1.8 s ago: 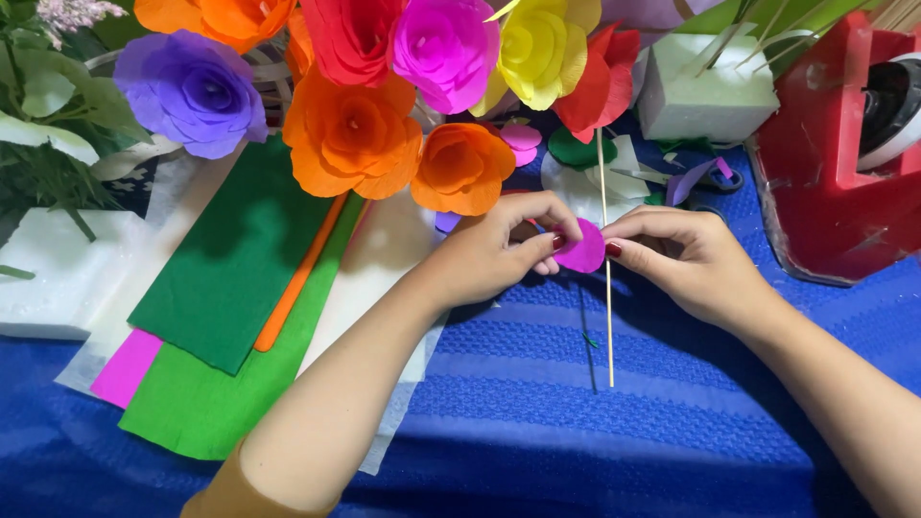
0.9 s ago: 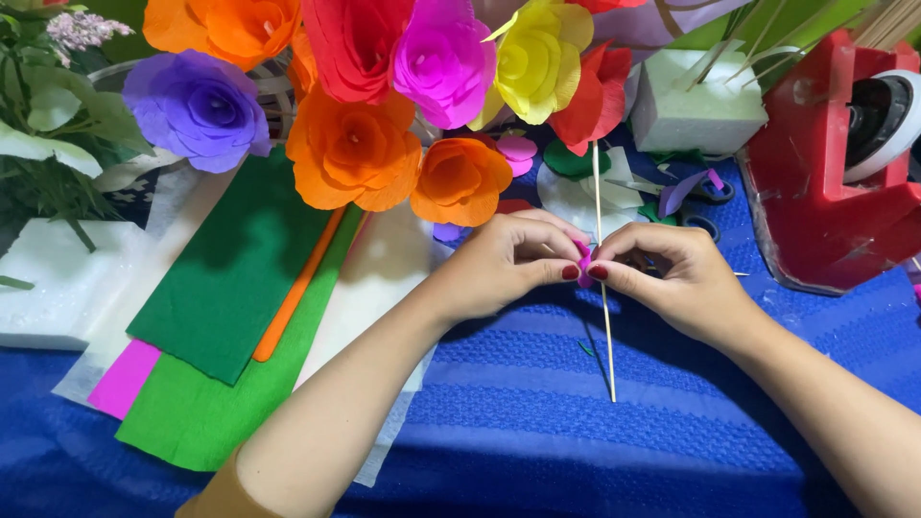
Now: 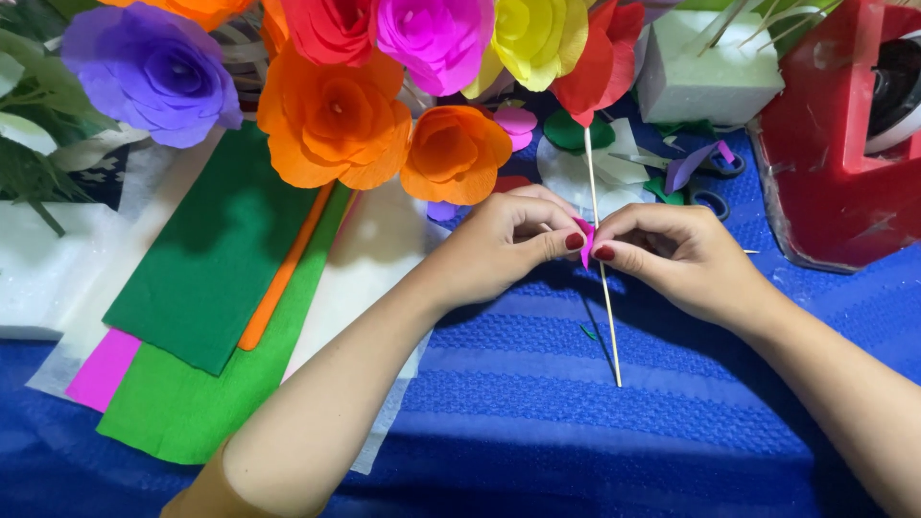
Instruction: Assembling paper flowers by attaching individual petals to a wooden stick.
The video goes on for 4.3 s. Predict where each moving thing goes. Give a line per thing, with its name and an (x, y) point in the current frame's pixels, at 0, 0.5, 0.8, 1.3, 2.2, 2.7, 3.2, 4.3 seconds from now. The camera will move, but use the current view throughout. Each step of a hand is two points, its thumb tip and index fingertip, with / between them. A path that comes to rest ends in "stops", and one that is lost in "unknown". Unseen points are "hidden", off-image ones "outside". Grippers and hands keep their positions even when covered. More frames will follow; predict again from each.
thin wooden stick: (602, 259) (599, 256) (600, 255) (626, 231) (609, 249) (592, 243) (675, 202) (601, 245)
magenta paper petal: (586, 240) (587, 239) (589, 238) (599, 209) (583, 223) (581, 231) (639, 182) (597, 224)
magenta paper petal: hidden hidden hidden (558, 211) hidden hidden (565, 243) (542, 232)
left hand: (583, 236)/(585, 246) (585, 262)/(585, 253) (581, 258)/(578, 252) (551, 226)/(533, 231) (561, 223)/(584, 207) (575, 232)/(587, 203) (555, 226)/(571, 215) (596, 234)/(590, 231)
right hand: (594, 251)/(586, 249) (596, 256)/(583, 252) (601, 243)/(590, 251) (622, 212)/(615, 220) (599, 236)/(588, 231) (588, 242)/(577, 239) (663, 188)/(656, 189) (595, 240)/(587, 240)

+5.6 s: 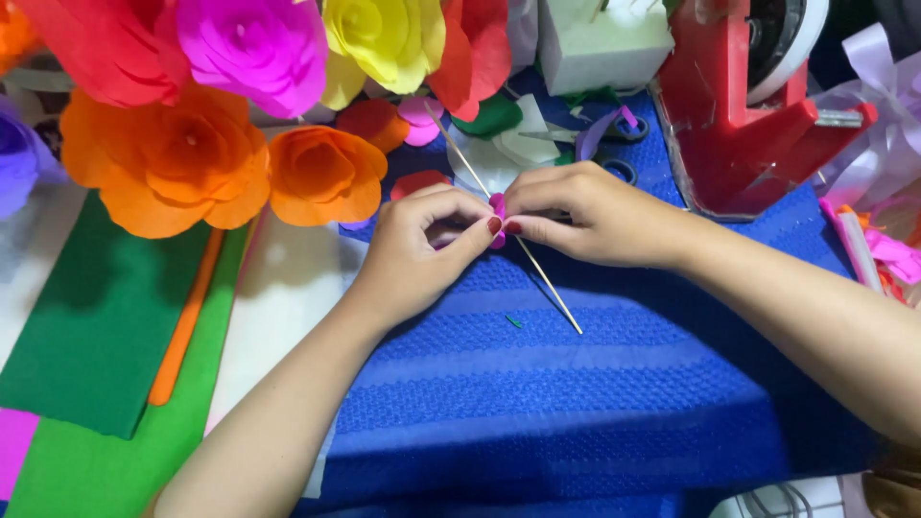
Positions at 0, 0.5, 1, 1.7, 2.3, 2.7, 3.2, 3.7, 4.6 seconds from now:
thin wooden stick: (502, 217) (516, 232) (517, 230) (520, 228) (519, 229) (517, 232) (517, 235) (519, 234) (524, 227)
magenta paper petal: (498, 219) (506, 230) (509, 224) (513, 207) (511, 212) (512, 207) (514, 211) (510, 215) (507, 201)
left hand: (496, 226)/(498, 224) (504, 227)/(507, 230) (507, 234)/(506, 229) (514, 243)/(511, 214) (515, 239)/(511, 212) (509, 225)/(506, 220) (506, 228)/(504, 221) (508, 225)/(501, 214) (496, 216)/(512, 195)
right hand: (502, 224)/(495, 236) (516, 225)/(514, 244) (521, 221)/(513, 246) (524, 199)/(510, 222) (523, 202)/(508, 231) (524, 204)/(509, 231) (524, 205)/(506, 234) (517, 220)/(504, 231) (519, 207)/(505, 219)

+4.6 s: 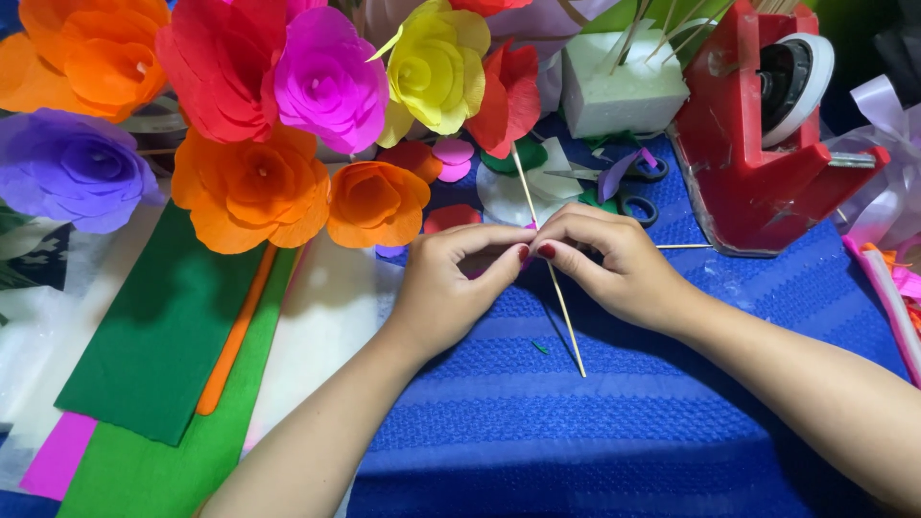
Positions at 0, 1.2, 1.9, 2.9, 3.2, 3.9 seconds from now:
left hand: (520, 248)/(536, 228) (529, 251)/(526, 221) (534, 258)/(532, 218) (525, 255)/(522, 214) stops
right hand: (542, 240)/(528, 251) (534, 267)/(531, 262) (539, 263)/(534, 256) (533, 256)/(525, 251) (532, 264)/(528, 250) (542, 251)/(544, 252)

